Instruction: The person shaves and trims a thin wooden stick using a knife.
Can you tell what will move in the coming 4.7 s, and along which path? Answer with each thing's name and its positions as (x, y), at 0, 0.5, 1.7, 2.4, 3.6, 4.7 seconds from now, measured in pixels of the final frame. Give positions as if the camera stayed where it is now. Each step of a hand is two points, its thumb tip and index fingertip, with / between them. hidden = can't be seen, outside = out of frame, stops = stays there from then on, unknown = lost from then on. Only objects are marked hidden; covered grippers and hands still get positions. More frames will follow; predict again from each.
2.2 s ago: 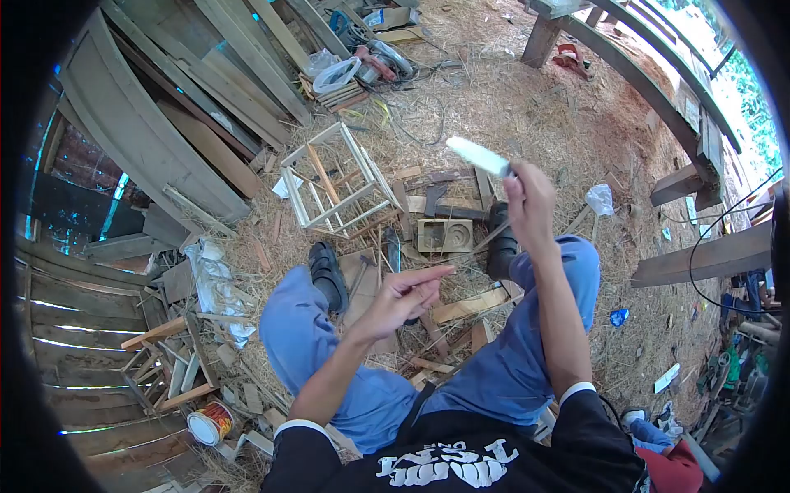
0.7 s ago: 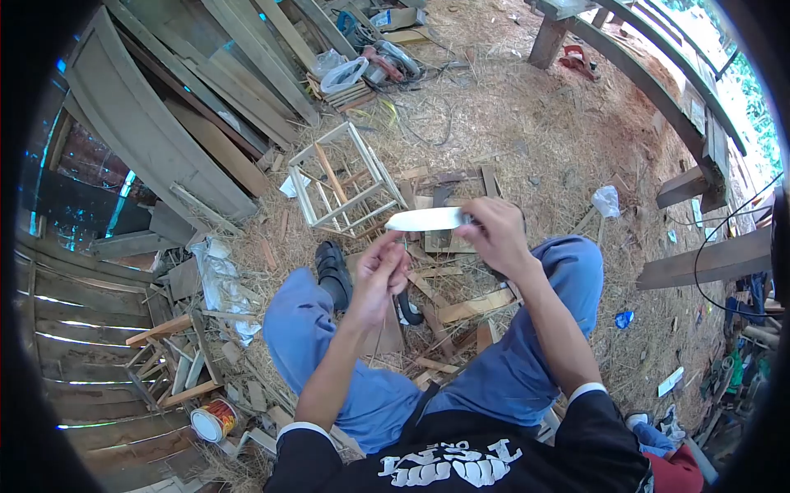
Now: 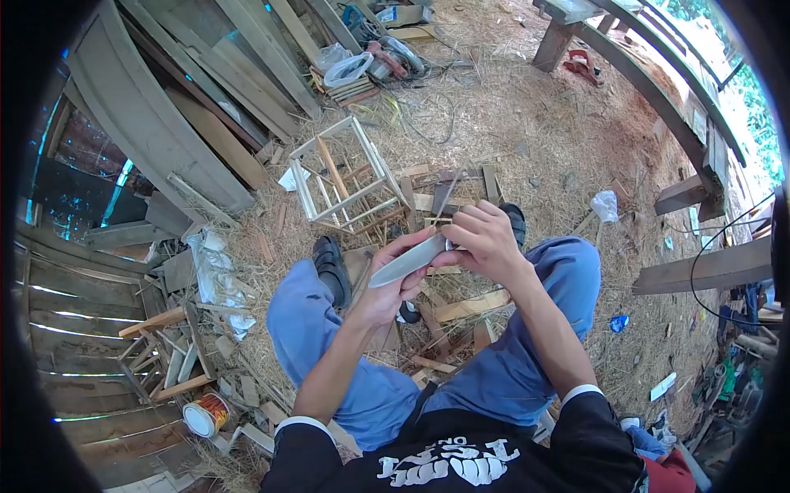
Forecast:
knife with steel blade and dark handle: (420, 255) (481, 182) (464, 189) (422, 229) (509, 152) (430, 232)
thin wooden stick: (428, 234) (412, 227) (426, 225) (416, 240) (432, 236) (433, 230)
right hand: (436, 265)/(452, 238) (491, 194)/(500, 191) (472, 204)/(492, 192) (436, 241)/(453, 223) (516, 169)/(528, 173) (444, 244)/(464, 222)

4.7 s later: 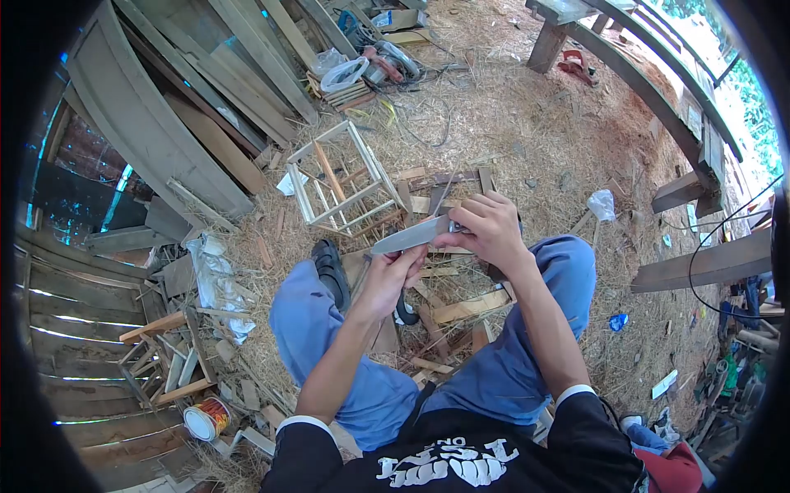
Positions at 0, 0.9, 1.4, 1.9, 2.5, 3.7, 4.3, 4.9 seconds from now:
knife with steel blade and dark handle: (423, 232) (466, 190) (423, 240) (487, 171) (405, 237) (390, 148) (385, 150) (402, 150)
thin wooden stick: (427, 229) (413, 225) (432, 232) (405, 230) (417, 234) hidden hidden hidden
left hand: (421, 245)/(428, 230) (410, 237)/(414, 217) (423, 246)/(431, 249) (403, 244)/(408, 224) (410, 241)/(417, 220) (406, 161)/(410, 158) (393, 156)/(398, 140) (399, 160)/(408, 143)
right hand: (437, 243)/(457, 221) (477, 203)/(493, 199) (437, 250)/(451, 229) (496, 185)/(499, 191) (421, 242)/(441, 223) (400, 156)/(411, 137) (389, 160)/(406, 138) (407, 162)/(433, 139)

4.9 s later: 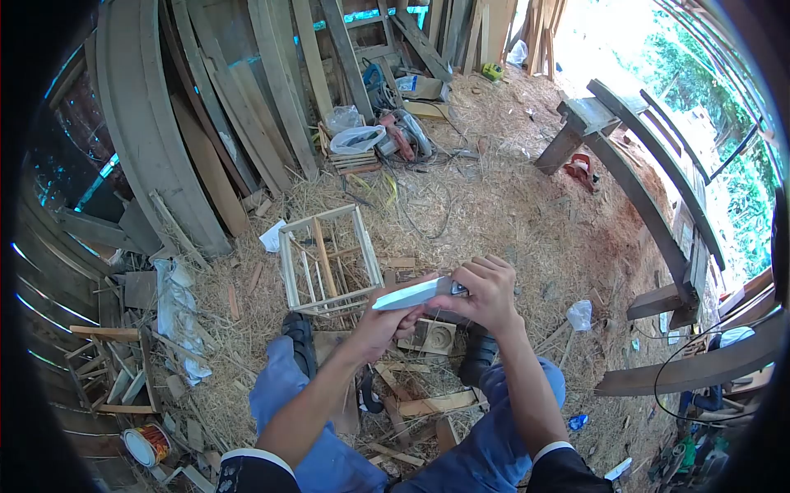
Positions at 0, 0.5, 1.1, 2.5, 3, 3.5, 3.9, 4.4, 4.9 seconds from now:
knife with steel blade and dark handle: (426, 291) (449, 281) (485, 257) (439, 290) (448, 278) (423, 298) (438, 286) (448, 272) (477, 251)
thin wooden stick: hidden (423, 286) (426, 280) hidden (427, 293) (431, 292) (435, 291) (440, 290) (441, 294)
left hand: (419, 299)/(429, 276) (422, 294)/(434, 274) (416, 298)/(423, 279) (433, 311)/(444, 304) (427, 301)/(433, 300) (422, 305)/(430, 290) (425, 306)/(435, 292) (431, 307)/(439, 290) (430, 313)/(440, 295)
right hand: (429, 307)/(461, 285) (448, 294)/(483, 282) (483, 272)/(506, 277) (446, 299)/(474, 294) (448, 294)/(481, 289) (430, 306)/(462, 297) (445, 292)/(473, 290) (449, 290)/(478, 288) (478, 263)/(501, 273)

